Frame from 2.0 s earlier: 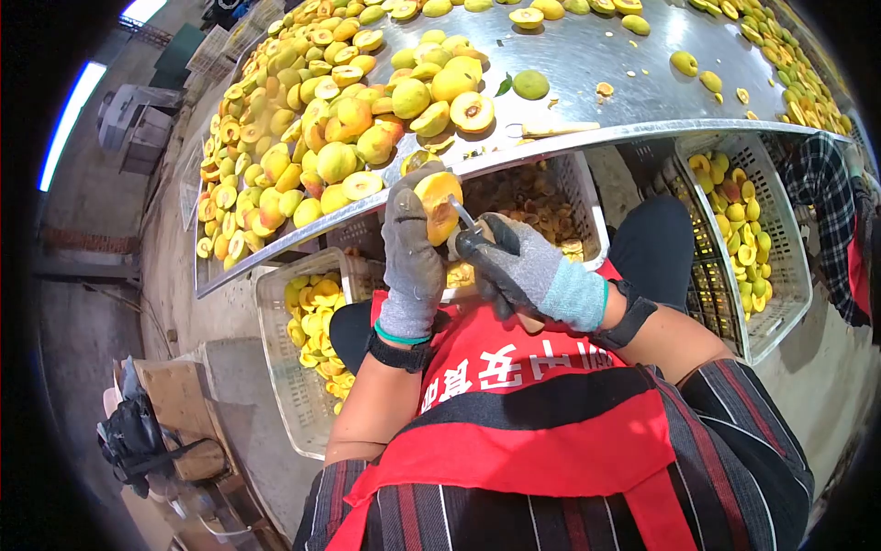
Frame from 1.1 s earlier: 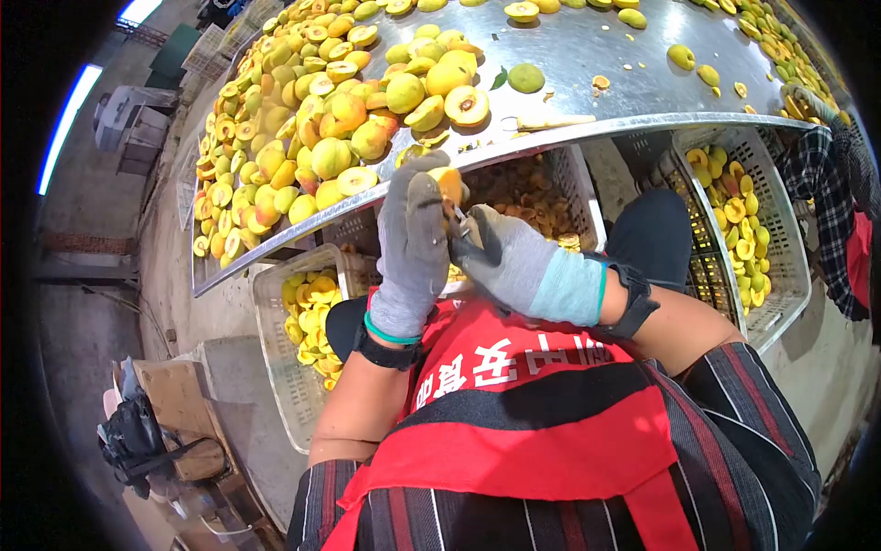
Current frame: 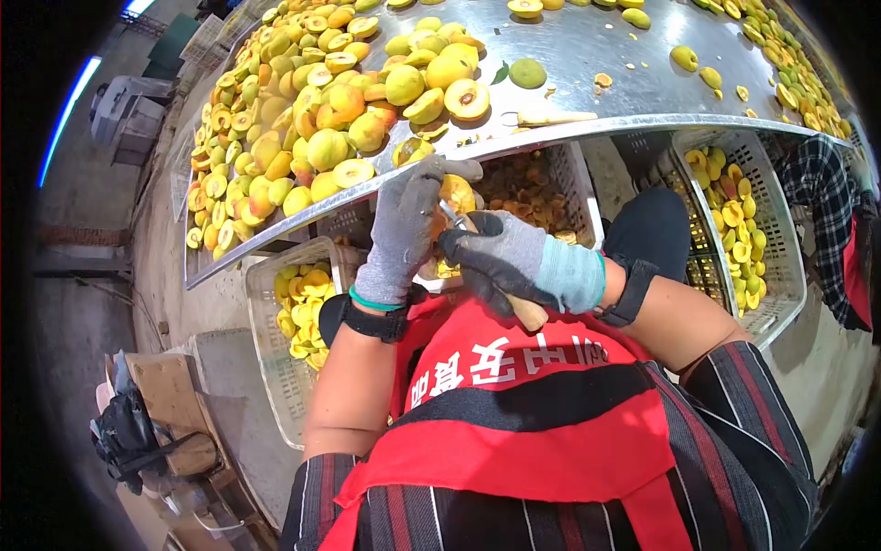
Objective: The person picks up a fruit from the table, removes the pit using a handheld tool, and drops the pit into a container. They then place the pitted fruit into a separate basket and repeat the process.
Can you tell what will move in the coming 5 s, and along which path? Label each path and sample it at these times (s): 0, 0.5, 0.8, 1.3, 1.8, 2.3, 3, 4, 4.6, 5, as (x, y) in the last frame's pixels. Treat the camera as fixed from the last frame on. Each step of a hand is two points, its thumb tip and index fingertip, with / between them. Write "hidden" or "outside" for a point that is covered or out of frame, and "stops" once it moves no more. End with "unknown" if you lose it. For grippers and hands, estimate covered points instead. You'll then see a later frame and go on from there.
wooden-handled pitting tool: (485, 252) (483, 272) (533, 219) (533, 237) (538, 230) (512, 239) (482, 215) (492, 265) (461, 239) (460, 242)
yellow peach half: (456, 198) (443, 191) (333, 243) hidden hidden hidden hidden hidden hidden hidden
yellow peach half: (354, 172) (354, 172) (354, 172) (365, 164) (365, 157) (427, 193) (454, 203) (449, 205) (452, 226) (456, 218)
left hand: (442, 180)/(468, 183) (403, 162)/(454, 154) (315, 229)/(324, 214) (369, 166)/(340, 163) (353, 157)/(367, 144) (416, 189)/(435, 177) (414, 188)/(442, 164) (417, 185)/(443, 165) (446, 190)/(471, 205) (440, 190)/(463, 193)
right hand: (445, 253)/(465, 280) (453, 251)/(449, 278) (514, 222)/(518, 226) (526, 189)/(514, 234) (535, 178)/(507, 222) (483, 214)/(487, 219) (474, 230)/(483, 238) (456, 226)/(461, 261) (451, 259)/(466, 257) (450, 257)/(463, 263)

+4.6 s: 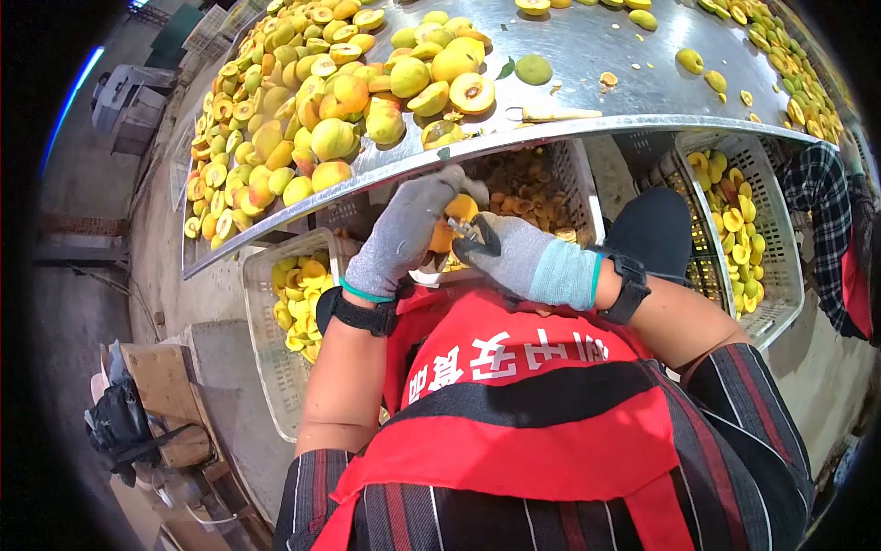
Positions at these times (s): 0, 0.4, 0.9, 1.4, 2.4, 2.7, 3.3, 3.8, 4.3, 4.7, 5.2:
wooden-handled pitting tool: (464, 231) (463, 234) (505, 263) (531, 231) (458, 240) (477, 185) (508, 194) (517, 176) (454, 189) (468, 203) (474, 183)
yellow peach half: (456, 218) (461, 210) (469, 204) (359, 210) (456, 188) (449, 171) hidden hidden hidden hidden hidden
yellow-green peach half: (385, 124) (385, 124) (385, 124) (385, 124) (385, 124) (385, 124) (386, 120) (390, 141) (422, 183) (424, 182) (437, 179)
left hand: (451, 181)/(475, 197) (445, 181)/(467, 186) (458, 177)/(484, 183) (330, 186)/(359, 173) (442, 156)/(454, 157) (424, 137)/(454, 138) (385, 122)/(361, 103) (343, 130)/(403, 111) (375, 160)/(431, 149) (436, 170)/(437, 150) (429, 163)/(442, 149)
right hand: (454, 251)/(468, 250) (452, 249)/(465, 255) (465, 227)/(473, 260) (504, 191)/(502, 218) (462, 258)/(473, 249) (471, 208)/(483, 208) (501, 213)/(509, 217) (506, 191)/(511, 204) (453, 237)/(466, 216) (460, 222)/(454, 208) (460, 208)/(459, 190)

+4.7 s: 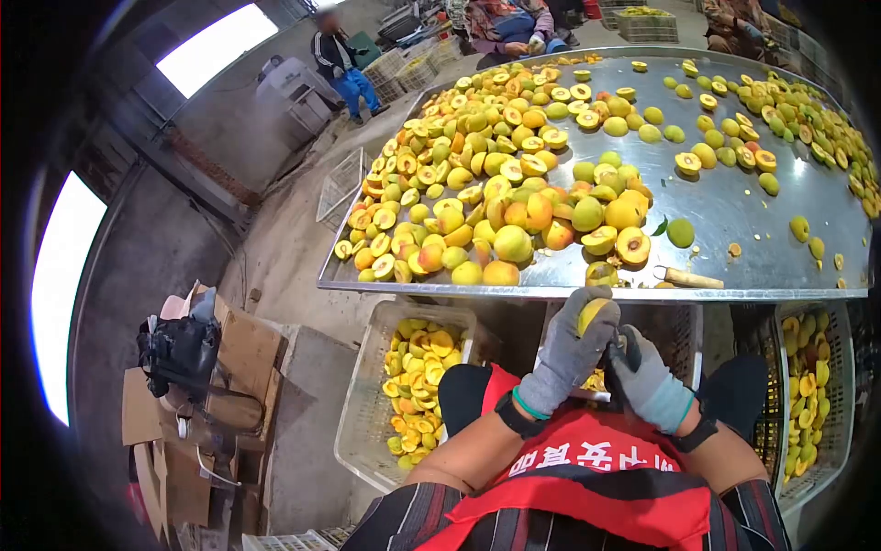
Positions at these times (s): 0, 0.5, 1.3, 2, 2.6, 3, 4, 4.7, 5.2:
wooden-handled pitting tool: (619, 342) (629, 329) (612, 356) (608, 361) (600, 346) (640, 380) (615, 359) (658, 321) (650, 322)
yellow-green peach half: (595, 317) (605, 317) (593, 329) (598, 326) (607, 327) (614, 322) (617, 311) (629, 311) (627, 314)
left hand: (609, 314)/(611, 297) (605, 306)/(613, 297) (612, 313)/(616, 315) (615, 324)/(618, 326) (612, 318)/(619, 312) (607, 297)/(625, 300) (600, 288)/(617, 283) (632, 329)/(628, 288) (630, 337)/(630, 287)
right hand: (610, 354)/(608, 342) (616, 345)/(616, 331) (598, 371)/(605, 375) (593, 380)/(609, 366) (593, 365)/(596, 362) (619, 340)/(613, 363) (609, 383)/(606, 371) (636, 332)/(648, 308) (627, 339)/(635, 309)

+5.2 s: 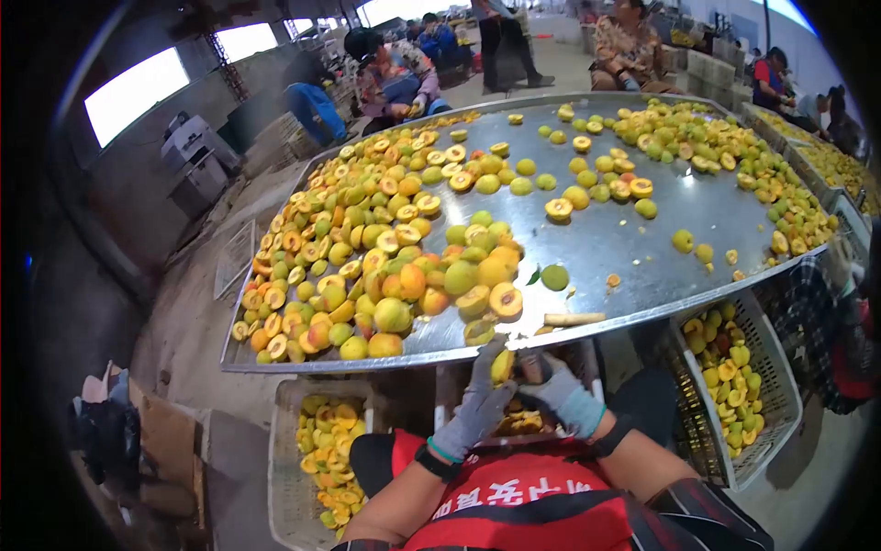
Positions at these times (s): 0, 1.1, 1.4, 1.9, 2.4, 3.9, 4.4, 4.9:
wooden-handled pitting tool: (530, 368) (516, 387) (514, 394) (519, 389) (516, 379) (541, 419) (533, 424) (479, 374)
large greenish peach half: (392, 315) (392, 315) (392, 315) (392, 315) (392, 315) (392, 315) (398, 305) (444, 367)
left hand: (510, 386)/(500, 342) (488, 379)/(478, 338) (488, 377)/(481, 340) (492, 379)/(492, 346) (499, 396)/(496, 356) (336, 396)/(321, 376) (410, 315)/(385, 291) (405, 358)/(441, 342)
right hand: (510, 388)/(513, 359) (511, 394)/(510, 395) (504, 409)/(514, 392) (501, 407)/(505, 378) (499, 396)/(505, 368) (524, 409)/(514, 412) (526, 423)/(514, 428) (479, 398)/(481, 373)

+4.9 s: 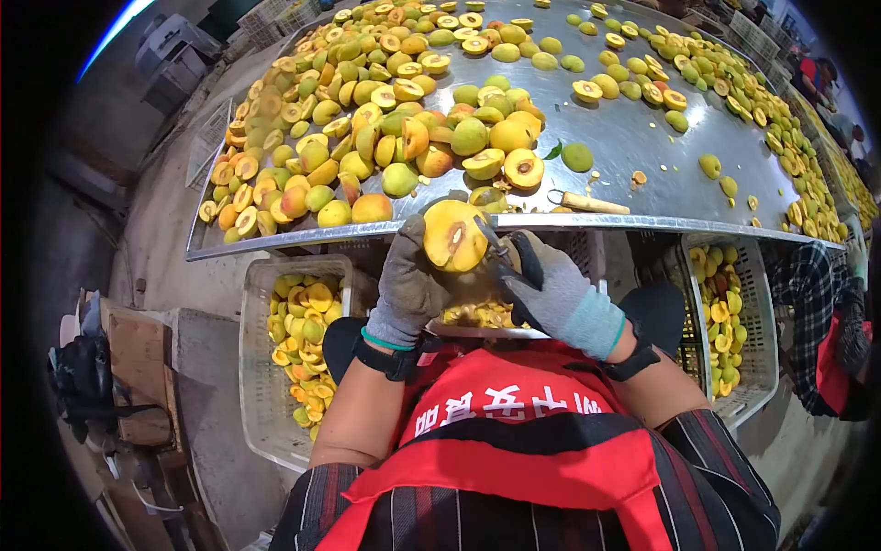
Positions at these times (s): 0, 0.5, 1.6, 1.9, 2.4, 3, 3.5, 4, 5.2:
wooden-handled pitting tool: (501, 248) (492, 267) (558, 245) (543, 256) (497, 274) (487, 279) (488, 310) (490, 306) (505, 324)
large greenish peach half: (454, 236) (462, 245) (440, 252) (459, 250) (453, 257) (461, 266) (465, 280) (468, 269) (470, 260)
left hand: (407, 219)/(453, 202) (464, 242)/(457, 203) (395, 237)/(451, 226) (422, 248)/(455, 222) (406, 242)/(463, 230) (443, 252)/(458, 234) (477, 270)/(482, 268) (472, 250)/(477, 238) (472, 250)/(471, 222)
right hand: (500, 280)/(502, 248) (482, 290)/(484, 288) (535, 259)/(537, 248) (522, 259)/(522, 255) (494, 299)/(508, 280) (484, 307)/(495, 285) (484, 331)/(490, 316) (477, 325)/(480, 310) (477, 312)/(482, 324)

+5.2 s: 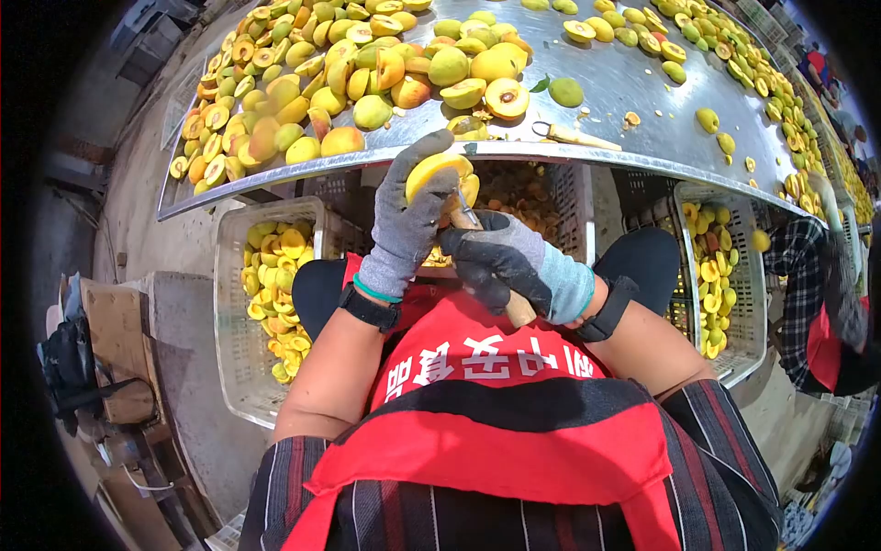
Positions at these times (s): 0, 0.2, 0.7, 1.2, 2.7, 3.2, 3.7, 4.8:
wooden-handled pitting tool: (482, 255) (470, 242) (479, 244) (459, 228) (530, 223) (523, 192) (484, 201) (486, 252)
orange-blushed peach half: (341, 142) (341, 142) (341, 142) (341, 142) (351, 121) (419, 186) (444, 195) (450, 182)
left hand: (445, 170)/(444, 143) (435, 162)/(437, 141) (445, 166)/(450, 148) (408, 156)/(441, 154) (364, 127)/(342, 114) (383, 162)/(441, 163) (399, 163)/(459, 165) (453, 167)/(466, 154)
right hand: (449, 240)/(455, 255) (437, 252)/(445, 250) (455, 242)/(455, 246) (446, 251)/(460, 230) (517, 188)/(505, 218) (521, 213)/(527, 171) (481, 220)/(499, 204) (449, 235)/(456, 259)

